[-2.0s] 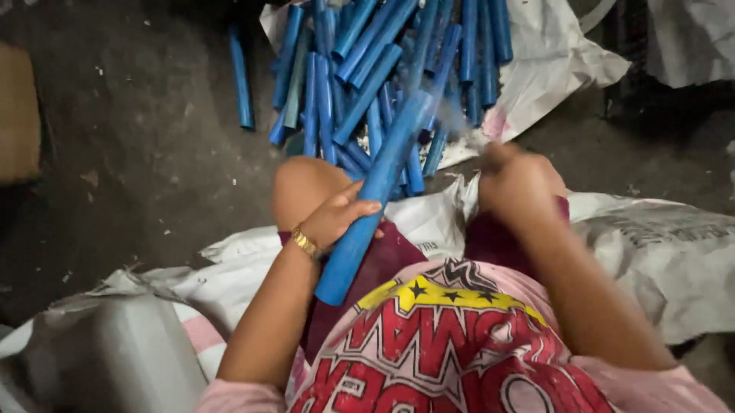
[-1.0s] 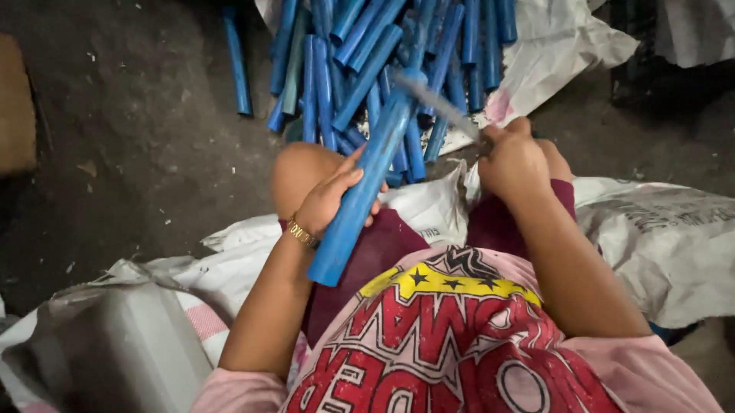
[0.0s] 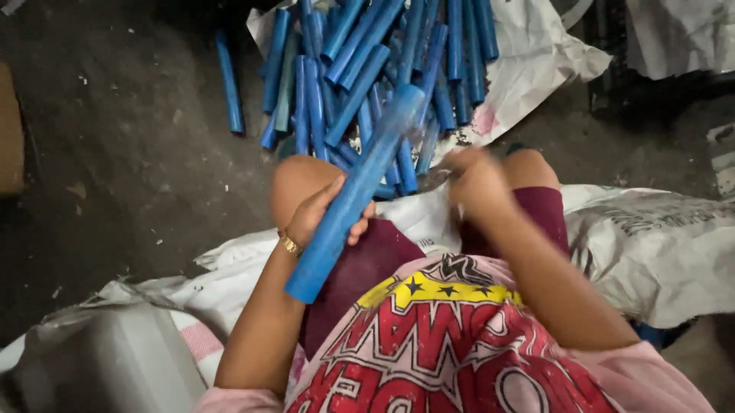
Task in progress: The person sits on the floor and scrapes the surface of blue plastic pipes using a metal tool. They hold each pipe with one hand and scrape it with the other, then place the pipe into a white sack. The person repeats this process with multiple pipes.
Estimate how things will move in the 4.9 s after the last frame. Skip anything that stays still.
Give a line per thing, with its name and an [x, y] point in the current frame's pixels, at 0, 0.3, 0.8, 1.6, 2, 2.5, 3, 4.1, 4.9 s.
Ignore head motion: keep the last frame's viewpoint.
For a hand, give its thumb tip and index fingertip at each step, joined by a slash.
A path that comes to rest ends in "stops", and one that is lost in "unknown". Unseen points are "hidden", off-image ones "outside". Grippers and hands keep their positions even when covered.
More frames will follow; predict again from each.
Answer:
blue plastic pipe: [355, 194] [365, 181] [355, 197] [357, 195] [361, 202] [361, 202] [458, 49] stops
metal knife: [434, 168] [408, 179] [416, 171] [408, 172] [437, 152] [577, 186] outside hidden hidden
left hand: [346, 174]/[374, 188] [357, 177]/[373, 177] [348, 169]/[368, 157] [351, 185]/[369, 179] [364, 176]/[372, 162] [369, 165]/[372, 146] [335, 127]/[336, 108] [635, 284]/[636, 286] [425, 232]/[440, 212]
right hand: [453, 179]/[450, 167] [439, 198]/[433, 178] [452, 185]/[441, 168] [450, 191]/[438, 173] [469, 179]/[476, 159] [511, 158]/[513, 149] outside [628, 247]/[618, 241] [639, 247]/[640, 235]

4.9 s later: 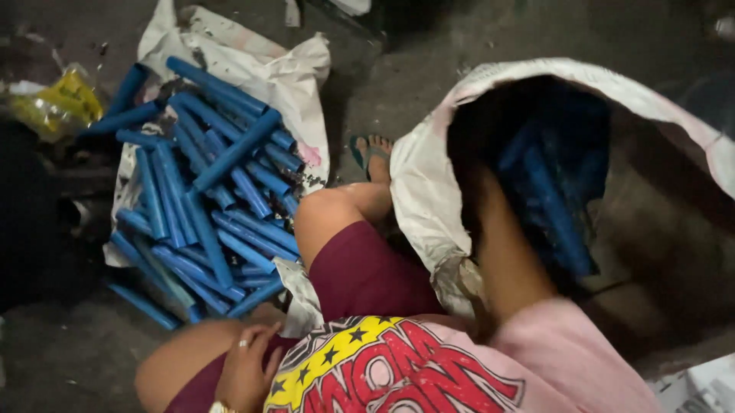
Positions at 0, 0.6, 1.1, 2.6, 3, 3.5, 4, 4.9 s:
blue plastic pipe with black stains: hidden [357, 262] [153, 313] [201, 345] [199, 346] [171, 368] [201, 339] [187, 348]
metal knife: hidden [405, 275] [177, 340] [207, 233] [233, 312] [218, 287] [195, 240] [195, 253]
left hand: [278, 352]/[278, 324] [319, 296]/[330, 259] [182, 334]/[185, 316] [220, 377]/[203, 345] [226, 376]/[216, 347] [191, 403]/[192, 378] [235, 381]/[217, 349] [220, 387]/[213, 354]
right hand: [461, 188]/[459, 171] [350, 358]/[344, 333] [211, 366]/[190, 349] [238, 237]/[231, 218] [256, 305]/[254, 299] [250, 285]/[244, 275] [239, 253]/[232, 237] [235, 265]/[228, 252]

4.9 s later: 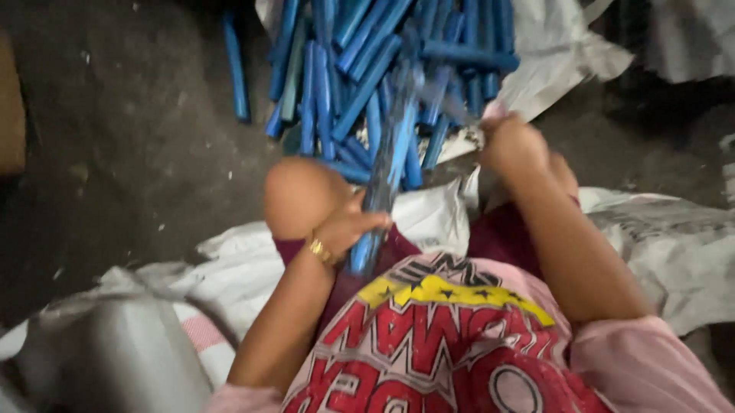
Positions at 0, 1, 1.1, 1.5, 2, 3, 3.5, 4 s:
blue plastic pipe with black stains: [388, 172] [400, 174] [399, 173] [400, 175] [399, 181] [400, 172] [403, 172] [390, 157]
metal knife: [464, 115] [450, 168] [414, 209] [442, 177] [413, 210] [470, 105] [486, 102] [451, 161]
left hand: [398, 228]/[387, 195] [403, 228]/[398, 213] [414, 231]/[399, 205] [410, 227]/[398, 216] [408, 227]/[386, 203] [407, 228]/[387, 188] [408, 226]/[384, 170] [403, 223]/[371, 172]
right hand: [488, 156]/[486, 141] [481, 186]/[477, 179] [459, 217]/[451, 203] [470, 192]/[471, 186] [466, 201]/[468, 182] [499, 152]/[502, 141] [511, 146]/[518, 132] [487, 190]/[486, 175]

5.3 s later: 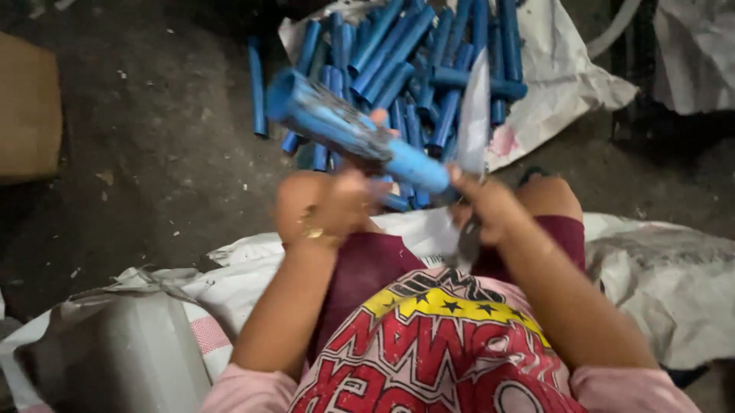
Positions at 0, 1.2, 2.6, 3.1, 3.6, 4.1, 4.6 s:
blue plastic pipe with black stains: [358, 133] [395, 211] [388, 213] [399, 224] [390, 214] [397, 201] [410, 218]
metal knife: [473, 151] [435, 194] [423, 190] [459, 172] [483, 126] [422, 199] hidden
left hand: [378, 185]/[370, 127] [420, 230]/[395, 226] [401, 227]/[398, 219] [406, 230]/[396, 194] [401, 228]/[388, 185] [407, 231]/[385, 200] [416, 230]/[421, 196]
right hand: [452, 175]/[449, 182] [470, 223]/[468, 214] [458, 218]/[451, 200] [477, 207]/[473, 189] [499, 179]/[498, 162] [472, 217]/[463, 200] [504, 185]/[508, 167]

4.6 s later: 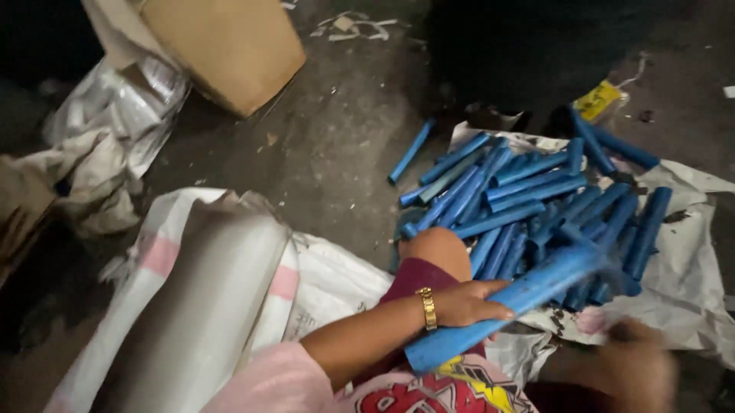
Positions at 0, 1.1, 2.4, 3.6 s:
blue plastic pipe with black stains: [508, 305] [510, 335] [526, 327] [496, 349]
metal knife: hidden [639, 314] [539, 334] [579, 337]
left hand: [512, 315]/[523, 296] [525, 327]/[532, 319] [539, 327]/[549, 313] [523, 337]/[534, 318]
right hand: [594, 342]/[604, 331] [635, 369]/[627, 357] [587, 384]/[581, 359] [601, 378]/[605, 366]

